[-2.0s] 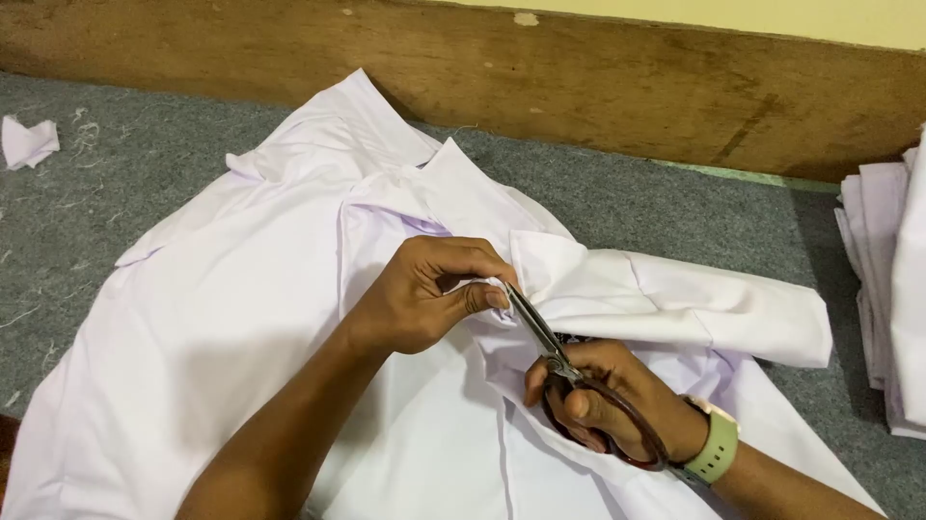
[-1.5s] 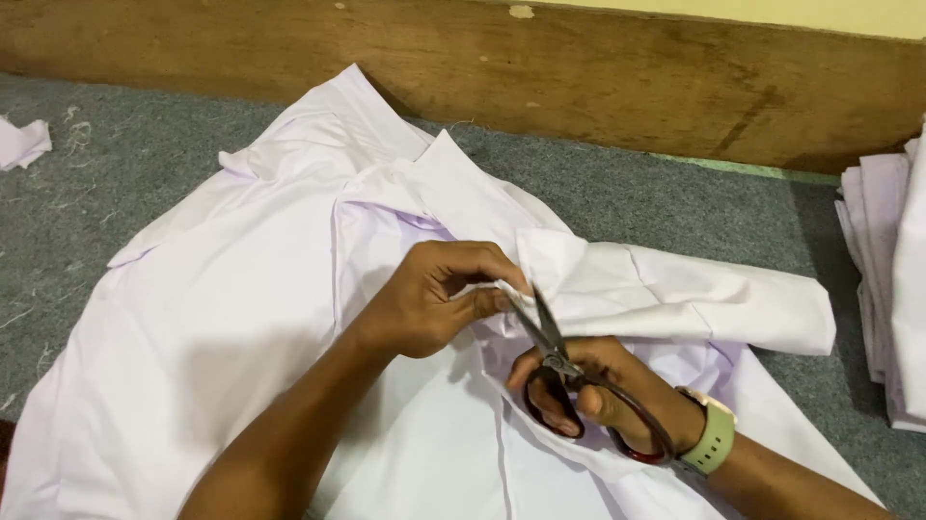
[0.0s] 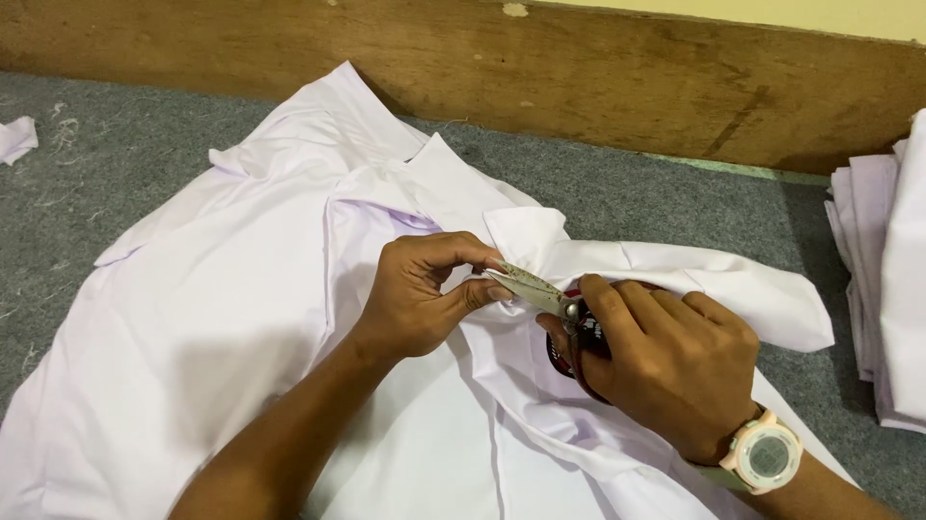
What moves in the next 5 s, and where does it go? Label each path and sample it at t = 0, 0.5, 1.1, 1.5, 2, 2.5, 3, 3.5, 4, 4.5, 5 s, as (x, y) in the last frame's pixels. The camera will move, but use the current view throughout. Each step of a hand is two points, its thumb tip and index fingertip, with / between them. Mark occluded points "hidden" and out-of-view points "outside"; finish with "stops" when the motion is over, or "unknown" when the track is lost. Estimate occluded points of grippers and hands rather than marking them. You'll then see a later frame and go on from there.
red-handled scissors: (570, 312) (579, 313) hidden (811, 153) (791, 186) (784, 201) (772, 214) (759, 214) (757, 214) (764, 210) (764, 210)
white shirt with badge and flag patch: (521, 378) (523, 379) (525, 353) (534, 349) (535, 348) (528, 350) stops
left hand: (507, 291)/(506, 267) (509, 291)/(505, 271) (480, 230)/(474, 212) (458, 208)/(460, 198) (438, 191)/(444, 170) (427, 188)/(429, 184) (426, 187)/(423, 178) (434, 195)/(441, 179) (431, 209)/(437, 166) (443, 207)/(433, 179) (442, 229)/(443, 150)
right hand: (542, 312)/(588, 285) (546, 312)/(589, 288) (584, 285)/(609, 239) (726, 189)/(782, 119) (763, 218)/(792, 188) (757, 221)/(786, 195) (754, 222)/(779, 234) (745, 226)/(771, 238) (745, 227)/(769, 234) (680, 230)/(676, 225) (766, 191)/(771, 177)

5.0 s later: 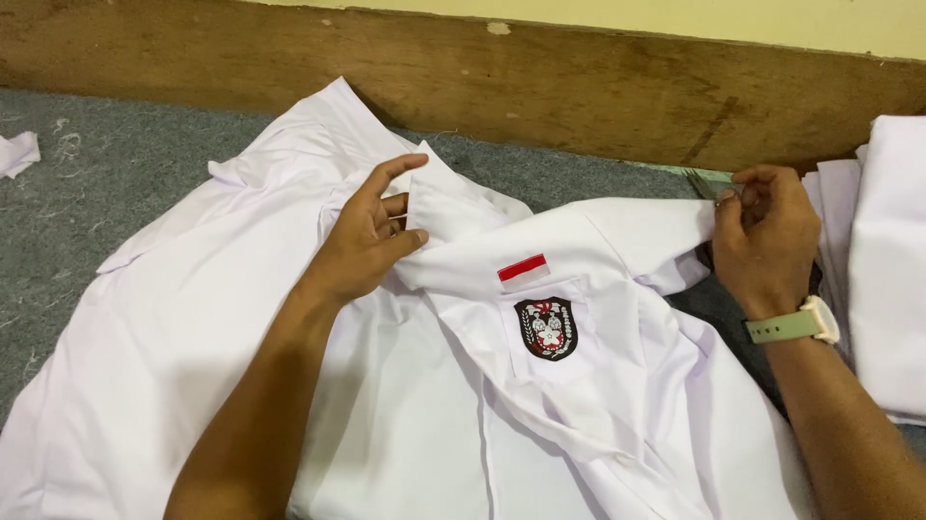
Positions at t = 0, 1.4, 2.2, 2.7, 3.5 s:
left hand: (428, 233)/(428, 160) (410, 209)/(395, 234) (348, 156)/(320, 202) (408, 203)/(404, 163) (514, 286)/(515, 265)
right hand: (733, 196)/(737, 182) (678, 217)/(632, 220) (588, 255)/(591, 245) (601, 246)/(635, 206) (559, 281)/(574, 240)

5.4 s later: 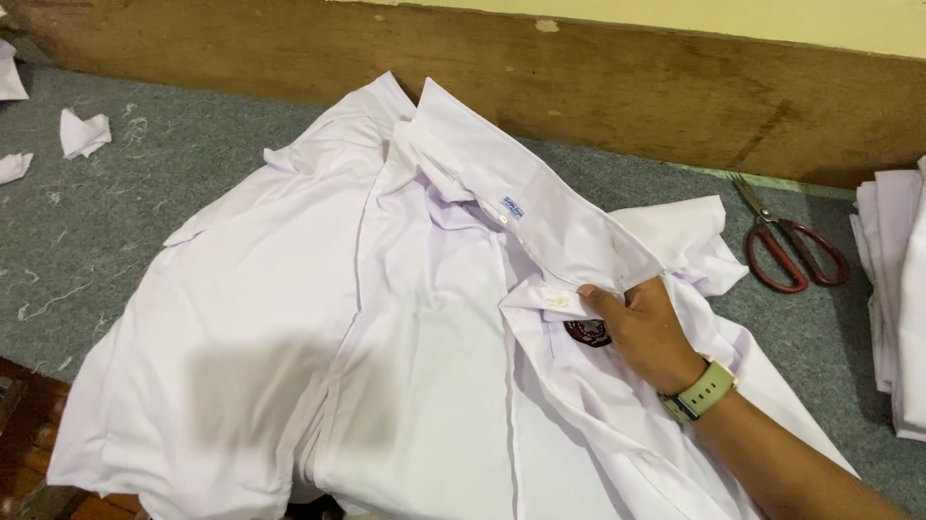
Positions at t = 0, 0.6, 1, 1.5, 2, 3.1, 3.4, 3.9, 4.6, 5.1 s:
white shirt with badge and flag patch: (538, 344) (540, 342) (551, 320) (556, 325) (554, 326) (546, 324) stops
left hand: outside (412, 144)/(365, 94) (430, 176)/(427, 142) (452, 196)/(412, 217) (440, 189)/(440, 172) (394, 174)/(396, 161) (442, 176)/(442, 137) (536, 228)/(547, 193) (545, 220)/(552, 207) (551, 221)/(565, 200)
right hand: (587, 287)/(592, 248) (591, 273)/(617, 312) (712, 206)/(741, 171) (714, 212)/(735, 186) (700, 224)/(725, 201) (686, 219)/(692, 192) (689, 222)/(690, 201) (678, 232)/(680, 209) (671, 231)/(665, 207) (674, 233)/(666, 212)

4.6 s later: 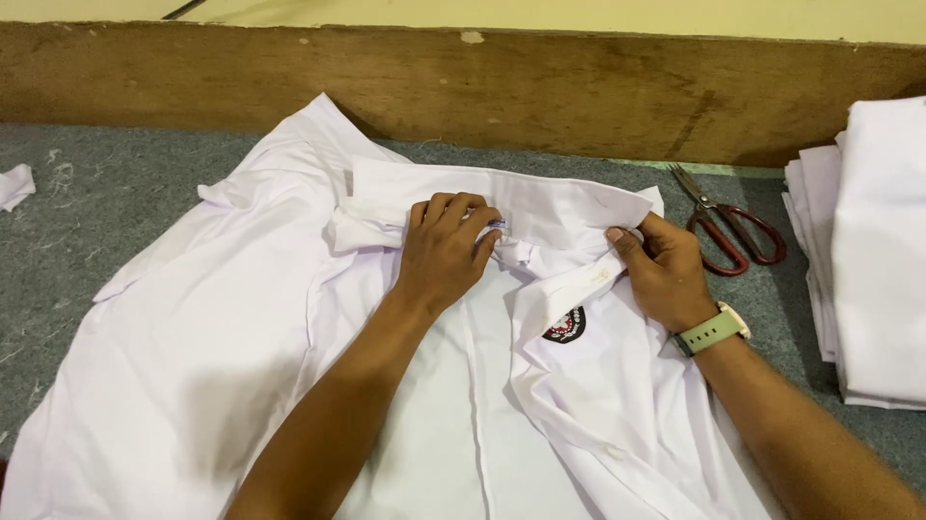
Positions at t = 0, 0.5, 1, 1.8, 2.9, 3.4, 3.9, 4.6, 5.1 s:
left hand: (490, 232)/(496, 219) (496, 233)/(507, 210) (497, 232)/(508, 217) (523, 240)/(521, 224) (391, 178)/(354, 138) (377, 213)/(382, 217) (420, 222)/(420, 221) (422, 230)/(415, 198) (421, 227)/(409, 187)
right hand: (612, 231)/(604, 208) (616, 232)/(606, 212) (618, 234)/(607, 212) (609, 243)/(596, 223) (618, 235)/(607, 213) (641, 215)/(649, 200) (633, 221)/(640, 203) stops

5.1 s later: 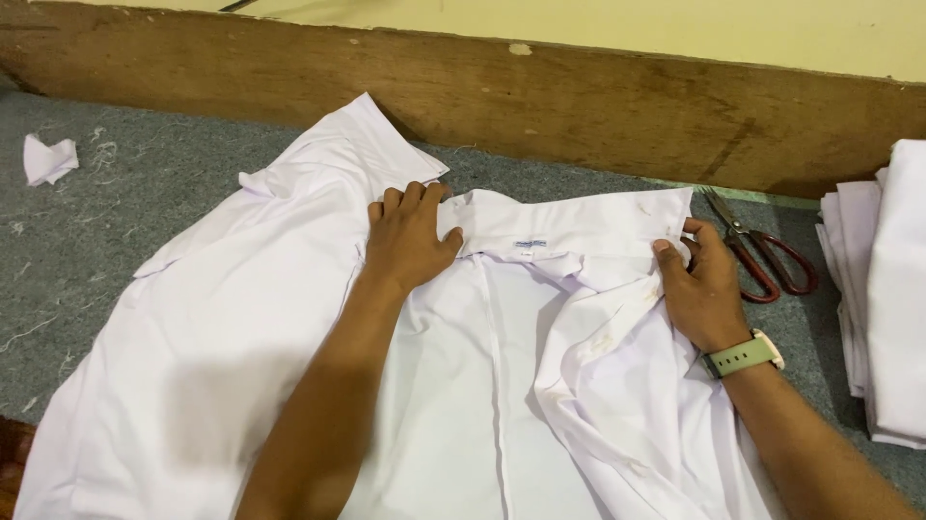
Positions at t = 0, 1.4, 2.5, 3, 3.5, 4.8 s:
left hand: (455, 230)/(445, 191) (455, 166)/(460, 166) (454, 132)/(455, 133) (448, 148)/(456, 150) (445, 159)/(458, 144) (414, 213)/(404, 181)
right hand: (666, 238)/(670, 220) (666, 238)/(667, 221) (666, 238)/(666, 222) (669, 239)/(667, 222) (667, 238)/(666, 221) (729, 240)/(751, 203)

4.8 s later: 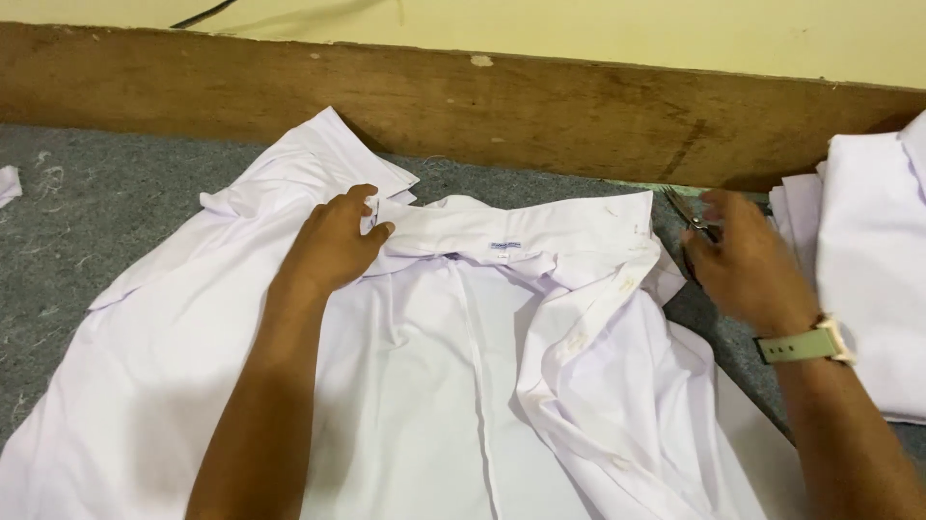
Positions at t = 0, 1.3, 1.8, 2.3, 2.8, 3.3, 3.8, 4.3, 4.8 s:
red-handled scissors: (702, 228) (727, 260) (741, 207) (503, 286) (506, 294) (504, 295) (505, 294) (509, 291) (506, 304)
left hand: (386, 226)/(374, 193) (441, 268)/(451, 250) (441, 273)/(442, 265) (438, 260)/(446, 259) (431, 255)/(437, 254) (429, 251)/(437, 244) (443, 268)/(443, 260) (453, 293)/(430, 308) (446, 284)/(452, 294)
right hand: (689, 236)/(706, 200) (703, 285)/(742, 283) (709, 272)/(722, 208) (496, 312)/(491, 291) (510, 302)/(491, 302) (508, 305)/(487, 305) (511, 301)/(490, 301) (517, 301)/(492, 295) (513, 324)/(497, 302)

